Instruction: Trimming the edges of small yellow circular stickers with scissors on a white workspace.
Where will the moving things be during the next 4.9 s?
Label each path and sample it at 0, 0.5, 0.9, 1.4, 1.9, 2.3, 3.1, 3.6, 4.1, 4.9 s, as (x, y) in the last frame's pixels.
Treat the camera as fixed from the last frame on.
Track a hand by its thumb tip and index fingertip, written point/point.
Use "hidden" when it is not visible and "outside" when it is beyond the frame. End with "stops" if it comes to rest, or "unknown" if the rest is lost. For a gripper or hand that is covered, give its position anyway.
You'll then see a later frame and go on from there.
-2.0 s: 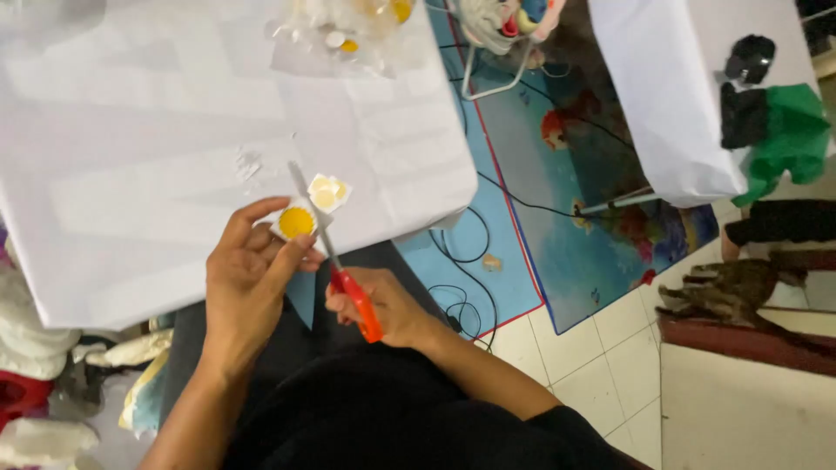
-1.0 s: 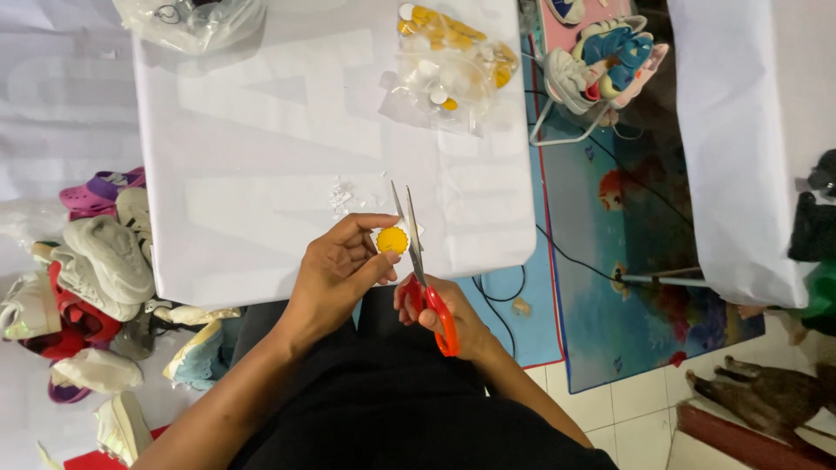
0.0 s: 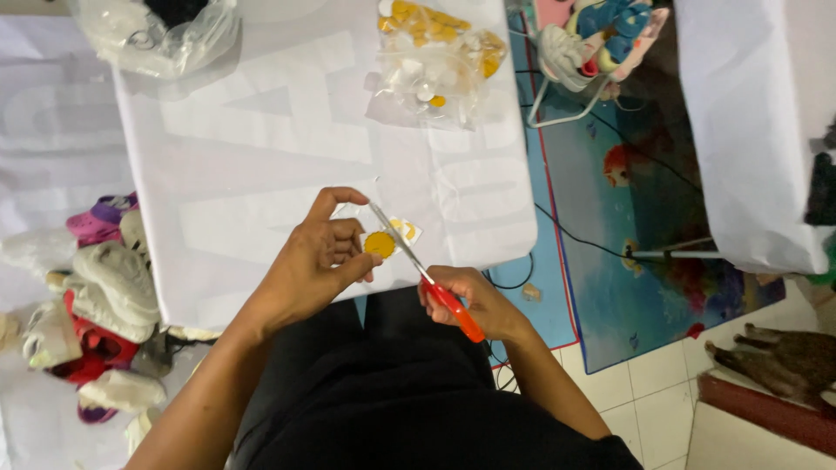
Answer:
red-handled scissors: (425, 274) (419, 263) (422, 261) (415, 263) (408, 263) (406, 262) (380, 254) (390, 254) (388, 255) (387, 247)
yellow round sticker: (379, 244) (384, 224) (394, 219) (383, 220) (375, 224) (374, 221) (342, 215) (349, 218) (356, 225) (306, 227)
left hand: (374, 261)/(368, 209) (375, 228)/(368, 210) (395, 220)/(407, 240) (384, 222)/(390, 245) (377, 227)/(380, 250) (377, 228)/(380, 250) (344, 221)/(337, 203) (343, 226)/(347, 202) (354, 232)/(356, 210) (303, 232)/(303, 214)
right hand: (419, 319)/(434, 320) (416, 301)/(414, 307) (426, 297)/(415, 316) (405, 300)/(409, 318) (404, 302)/(408, 318) (399, 298)/(407, 314) (372, 275)/(378, 303) (384, 279)/(388, 292) (382, 286)/(385, 296) (386, 262)/(395, 294)

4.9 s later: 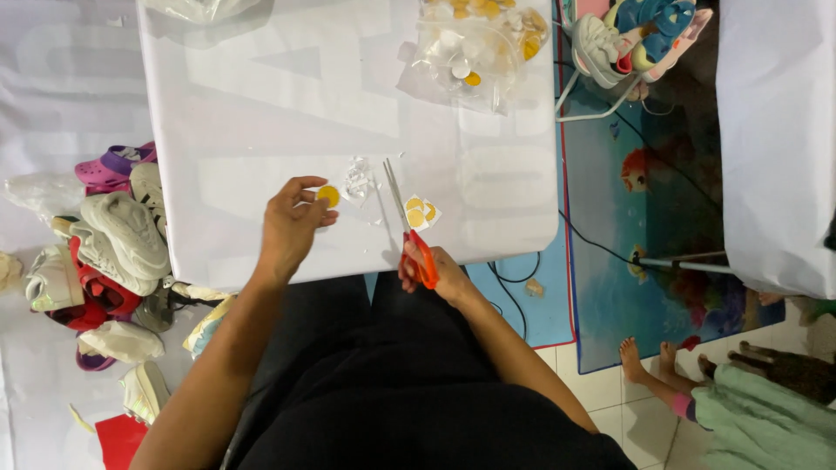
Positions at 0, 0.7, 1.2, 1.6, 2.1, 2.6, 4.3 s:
red-handled scissors: (406, 227) (403, 234) (426, 234) (431, 231) (441, 232) (419, 219) (449, 210)
yellow round sticker: (328, 197) (284, 208) stops
white paper pieces with yellow patches on one side: (421, 213) (421, 213) (421, 213) (421, 213) (408, 219) (388, 224) (384, 245)
left hand: (324, 202)/(325, 184) (350, 250)/(348, 247) (366, 242)/(361, 184) (393, 255)/(397, 210) (394, 220)/(400, 200) (377, 227)/(376, 217) (368, 230)/(369, 224)
right hand: (405, 242)/(410, 275) (403, 244)/(398, 280) (430, 248)/(409, 285) (434, 245)/(415, 282) (439, 251)/(426, 276) (420, 252)/(432, 251) (374, 255)/(371, 237)

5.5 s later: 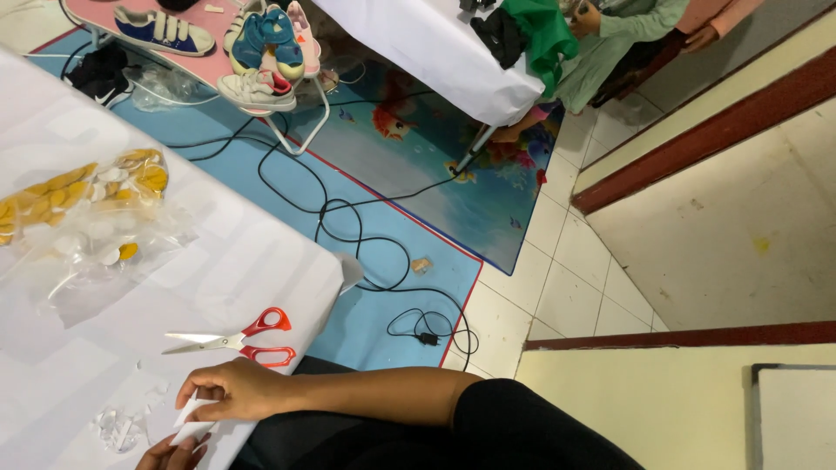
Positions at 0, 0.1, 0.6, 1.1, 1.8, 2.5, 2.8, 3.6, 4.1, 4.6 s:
white paper pieces with yellow patches on one side: (195, 420) (194, 421) (195, 414) (197, 403) (201, 386) (236, 294) (218, 302) stops
left hand: (188, 438)/(183, 438) (186, 438)/(180, 438) (188, 446)/(174, 433) (213, 454)/(199, 441) outside outside outside outside stops
right hand: (191, 420)/(185, 409) (193, 419)/(183, 410) (198, 394)/(191, 389) (199, 412)/(185, 415) (210, 374)/(203, 374) (238, 295)/(232, 283) (228, 326)/(216, 304) outside/(145, 460) outside outside

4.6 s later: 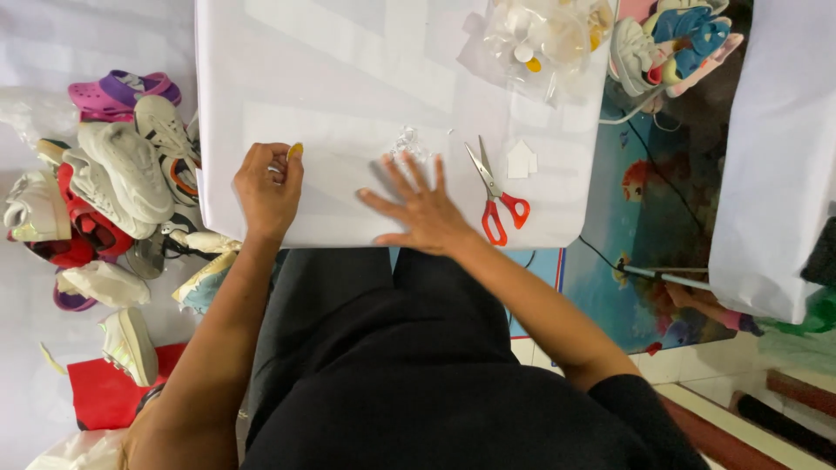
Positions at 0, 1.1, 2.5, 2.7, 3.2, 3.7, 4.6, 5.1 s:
red-handled scissors: (494, 191) (494, 191) (487, 192) (491, 192) (432, 207) (399, 189) (437, 225) (447, 241)
yellow round sticker: (295, 151) (297, 153) (409, 181) (410, 179) (442, 199) (393, 176) (443, 215) (416, 170)
left hand: (293, 150)/(287, 151) (295, 154)/(291, 154) (406, 184)/(406, 188) (410, 184)/(411, 187) (445, 208)/(443, 215) (395, 183)/(389, 190) (445, 220)/(449, 224) (421, 179)/(420, 170)
right hand: (374, 243)/(359, 193) (418, 179)/(412, 155) (489, 225)/(508, 207) (489, 223)/(510, 212) (441, 238)/(431, 232) (431, 214)/(448, 205) (435, 263)/(409, 260) (422, 301)/(420, 283)

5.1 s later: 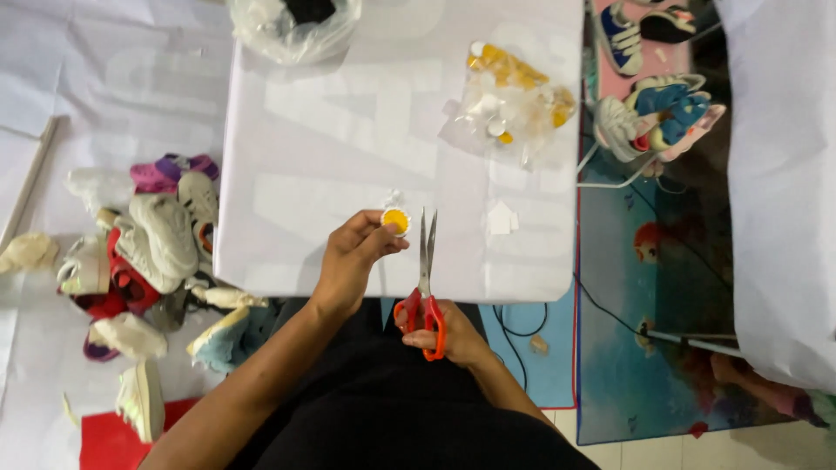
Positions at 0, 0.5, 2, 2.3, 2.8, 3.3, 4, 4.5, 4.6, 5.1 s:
yellow round sticker: (395, 222) (403, 235) (418, 256) (416, 257) (412, 250) (415, 254) (410, 250) stops
left hand: (395, 228)/(397, 221) (402, 243)/(398, 226) (424, 258)/(418, 241) (423, 258)/(417, 242) (417, 253)/(420, 236) (420, 256)/(417, 239) (412, 257)/(413, 237) (409, 253)/(398, 234) stops
right hand: (399, 341)/(400, 325) (422, 346)/(413, 333) (414, 342)/(421, 337) (411, 327)/(421, 340) (420, 325)/(429, 340) (420, 334)/(425, 338) (417, 322)/(430, 340) (415, 319)/(429, 335) (417, 320)/(427, 336) (424, 323)/(426, 338)

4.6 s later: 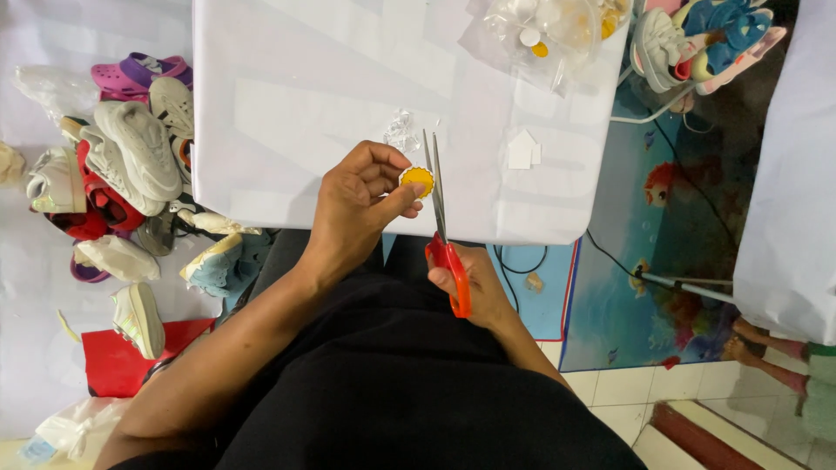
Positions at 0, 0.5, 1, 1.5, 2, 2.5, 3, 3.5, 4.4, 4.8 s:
red-handled scissors: (441, 230) (444, 230) (443, 228) (431, 217) (446, 210) (445, 236) (452, 243) (456, 243) (451, 241) (450, 238)
yellow round sticker: (417, 181) (420, 185) (420, 187) (406, 176) (369, 156) (416, 185) (428, 199) (432, 201) (427, 199) (425, 198)
left hand: (421, 190)/(408, 167) (423, 193)/(414, 169) (424, 195)/(416, 172) (408, 179)/(402, 160) (368, 157)/(368, 135) (418, 190)/(409, 167) (433, 205)/(426, 180) (436, 206)/(430, 181) (432, 205)/(425, 180) (431, 205)/(423, 180)
right hand: (425, 266)/(435, 283) (434, 270)/(433, 285) (432, 265)/(432, 282) (419, 246)/(424, 271) (435, 237)/(429, 259) (433, 287)/(436, 289) (443, 303)/(439, 297) (445, 305)/(437, 297) (444, 298)/(441, 298) (440, 291)/(443, 301)

